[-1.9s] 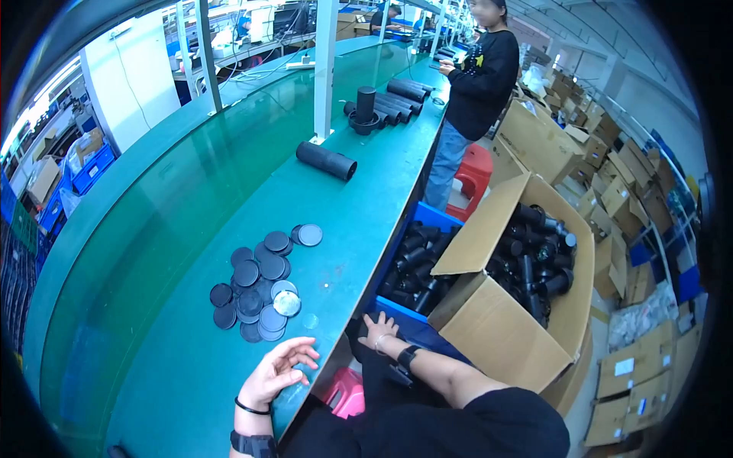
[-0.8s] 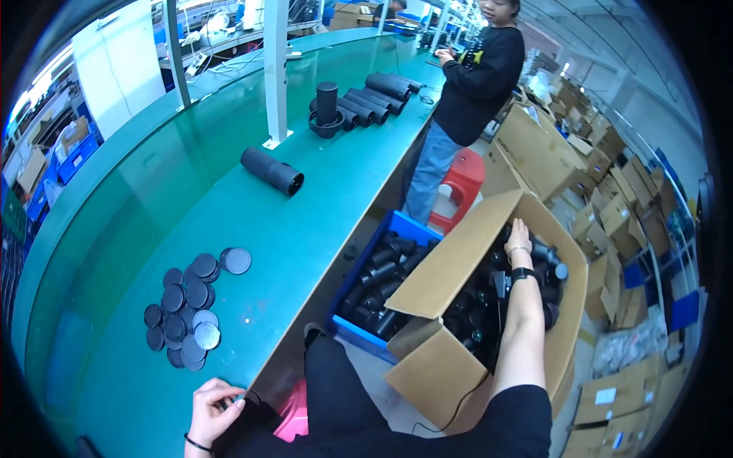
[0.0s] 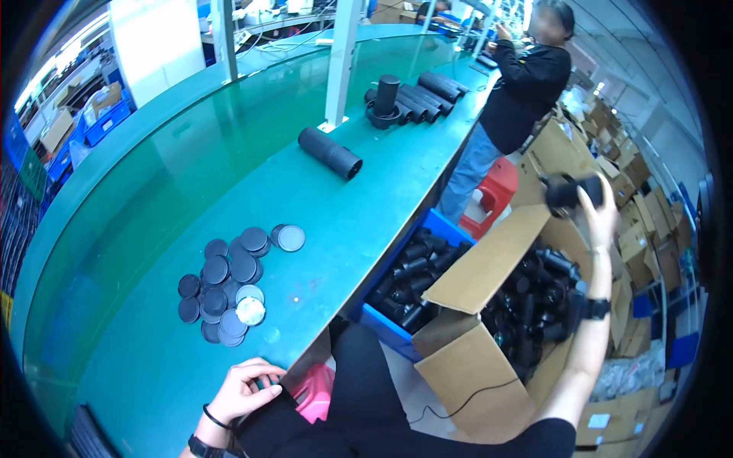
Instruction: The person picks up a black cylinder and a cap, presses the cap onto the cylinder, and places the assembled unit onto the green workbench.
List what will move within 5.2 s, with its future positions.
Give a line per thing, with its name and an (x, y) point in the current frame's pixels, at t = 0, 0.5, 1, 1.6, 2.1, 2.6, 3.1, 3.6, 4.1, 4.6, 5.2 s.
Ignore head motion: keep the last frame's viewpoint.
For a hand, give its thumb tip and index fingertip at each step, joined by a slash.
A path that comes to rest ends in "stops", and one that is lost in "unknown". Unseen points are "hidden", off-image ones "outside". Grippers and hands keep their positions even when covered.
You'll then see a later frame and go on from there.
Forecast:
black cylinder with flange ring: (572, 194) (219, 156) (203, 163) (227, 144) stops
black cylinder with flange ring: hidden hidden hidden hidden hidden hidden hidden (535, 272) (378, 352) (129, 224) (142, 213)
left hand: (280, 390)/(282, 378) (278, 392)/(282, 378) (275, 390)/(280, 376) (275, 385)/(281, 373) (274, 393)/(278, 379) (281, 384)/(285, 370) (285, 388)/(281, 370) (289, 389)/(283, 373) (371, 348)/(379, 311) (138, 215)/(121, 205) (149, 204)/(110, 201)
right hand: (571, 191)/(585, 176) (204, 143)/(216, 111) (185, 154)/(194, 126) (287, 225)/(292, 212) (511, 281)/(509, 280) (543, 327)/(546, 329) (527, 274)/(535, 275) (543, 276)/(546, 274) (434, 387)/(420, 373) (406, 377)/(386, 347) (480, 349)/(475, 323)

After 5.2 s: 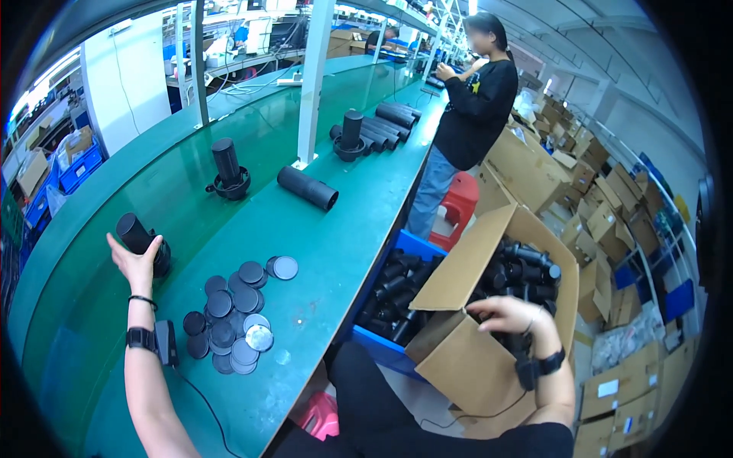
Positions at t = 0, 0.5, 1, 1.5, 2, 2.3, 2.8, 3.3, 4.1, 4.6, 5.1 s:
black cylinder with flange ring: (144, 245) (172, 227) stops
black cylinder with flange ring: hidden hidden hidden (459, 306) (280, 346) (210, 366) (99, 322) (106, 298) (127, 267) stops
black cylinder with flange ring: hidden hidden hidden hidden hidden hidden hidden (548, 201) (121, 367) (75, 348) (76, 338)
left hand: (152, 235)/(112, 233) (253, 326)/(253, 320) (339, 358)/(335, 343) (441, 307)/(427, 290) (247, 339)/(232, 315) (177, 355)/(158, 337) (108, 304)/(80, 298) (110, 284)/(81, 289) (139, 384)/(98, 355) (74, 333)/(57, 336) (76, 376)/(56, 370)
right hand: (481, 329)/(472, 308) (538, 286)/(544, 279) (526, 268)/(529, 261) (503, 328)/(494, 311) (504, 265)/(507, 253) (492, 285)/(501, 270) (534, 263)/(542, 266) (580, 235)/(579, 223) (263, 415)/(231, 388) (287, 352)/(283, 347) (296, 287)/(294, 290)

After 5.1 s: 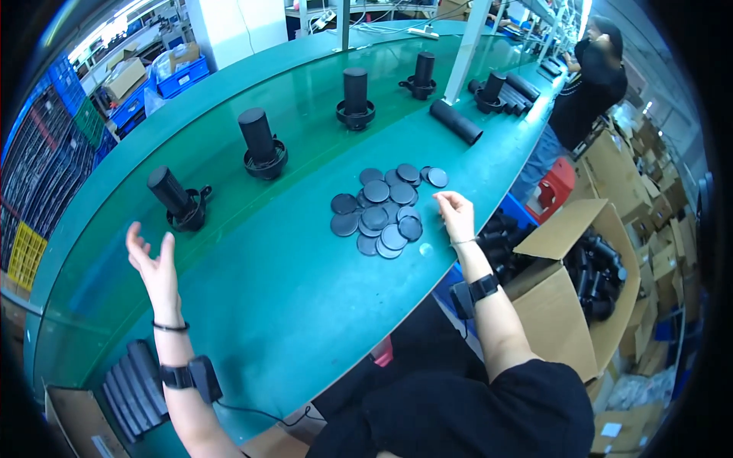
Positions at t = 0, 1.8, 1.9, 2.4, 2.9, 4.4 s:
black cylinder: (456, 123) (302, 277) (237, 289) (127, 256) (132, 279) (132, 279)
black cylinder: (150, 373) (150, 373) (150, 373) (150, 373) (139, 380) (268, 328)
left hand: (166, 237)/(135, 230) (312, 285)/(294, 264) (258, 284)/(240, 268) (158, 255)/(137, 253) (151, 329)/(130, 329) (305, 325)/(278, 270)
right hand: (439, 195)/(434, 198) (356, 319)/(340, 256) (375, 295)/(357, 247) (436, 212)/(432, 211) (441, 202)/(438, 198) (287, 259)/(271, 232)

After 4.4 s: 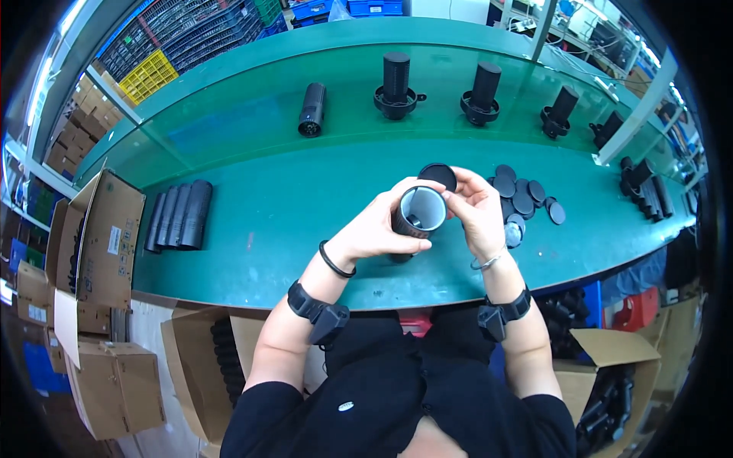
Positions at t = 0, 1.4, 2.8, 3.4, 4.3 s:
black cylinder: (413, 222) (380, 207) (383, 204) (375, 205) (376, 201)
round black cap: (436, 179) (430, 236) (425, 196) (419, 198) (404, 202)
left hand: (430, 247)/(440, 190) (408, 229)/(398, 184) (438, 232)/(416, 176) (427, 215)/(411, 180) (412, 215)/(400, 182)
right hand: (447, 188)/(445, 161) (435, 257)/(409, 220) (436, 219)/(422, 177) (428, 220)/(413, 182) (409, 215)/(400, 182)

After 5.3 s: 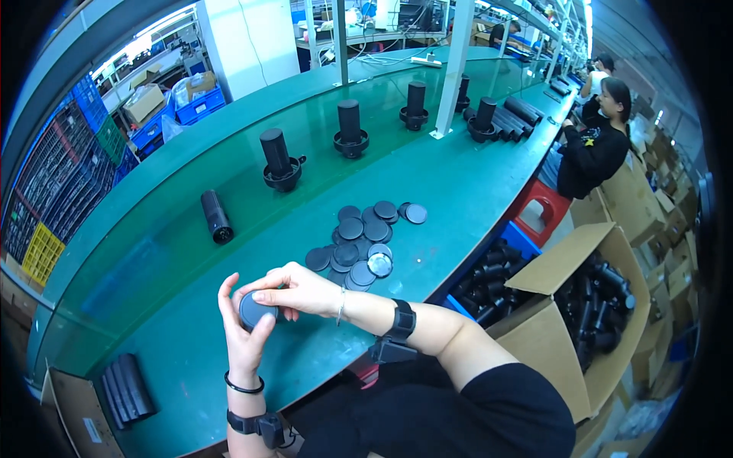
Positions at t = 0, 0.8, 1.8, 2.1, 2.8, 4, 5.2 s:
black cylinder: (263, 313) (162, 253) (170, 253) stops
round black cap: (258, 309) (152, 232) hidden hidden hidden hidden hidden
black cylinder: (136, 386) (136, 386) (145, 349) (197, 334) (220, 326) (230, 319) (236, 329)
round black cap: hidden hidden hidden hidden (289, 271) (294, 264) (269, 342)
left hand: (272, 316)/(233, 277) (176, 263)/(152, 260) (157, 344)/(132, 322) (211, 339)/(185, 299) (243, 328)/(207, 293) (247, 321)/(202, 283) (258, 343)/(237, 341)
right hand: (254, 294)/(243, 293) (319, 339)/(314, 338) (325, 271)/(314, 252) (316, 270)/(299, 240) (307, 255)/(278, 241) (311, 253)/(284, 242) (276, 358)/(255, 334)

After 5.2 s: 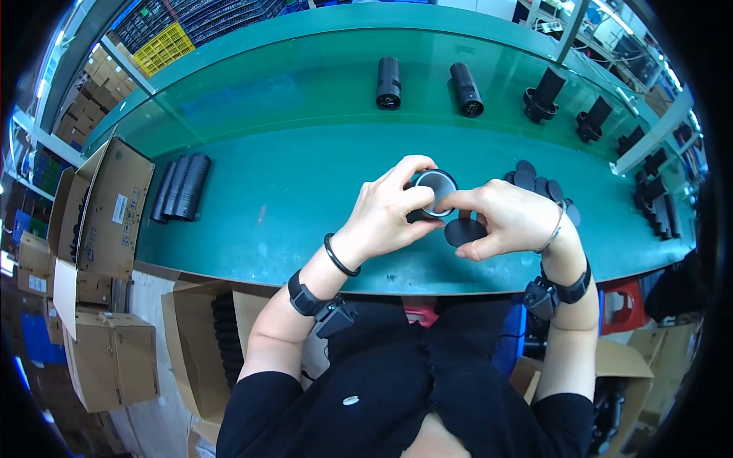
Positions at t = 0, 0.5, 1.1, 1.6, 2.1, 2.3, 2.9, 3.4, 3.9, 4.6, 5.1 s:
black cylinder: (427, 197) (408, 183) (394, 174) (414, 188) (409, 188) (408, 188) (399, 186) (390, 186) (386, 195) (372, 173) (380, 174)
round black cap: (465, 234) (503, 183) (480, 177) (440, 180) (442, 183) (439, 184) (428, 182) (419, 182) (388, 191) (376, 156) (378, 167)
left hand: (436, 225)/(423, 208) (421, 205)/(411, 188) (416, 186)/(395, 131) (446, 218)/(436, 157) (452, 207)/(441, 163) (448, 207)/(436, 165) (436, 202)/(428, 162) (428, 204)/(422, 165) (401, 205)/(394, 145) (386, 174)/(383, 132) (396, 182)/(385, 126)
right hand: (465, 254)/(449, 216) (525, 187)/(483, 144) (507, 183)/(476, 144) (448, 211)/(434, 161) (457, 201)/(435, 167) (452, 201)/(431, 167) (437, 203)/(418, 164) (428, 205)/(407, 168) (392, 185)/(381, 166) (377, 145)/(370, 146) (384, 158)/(372, 151)

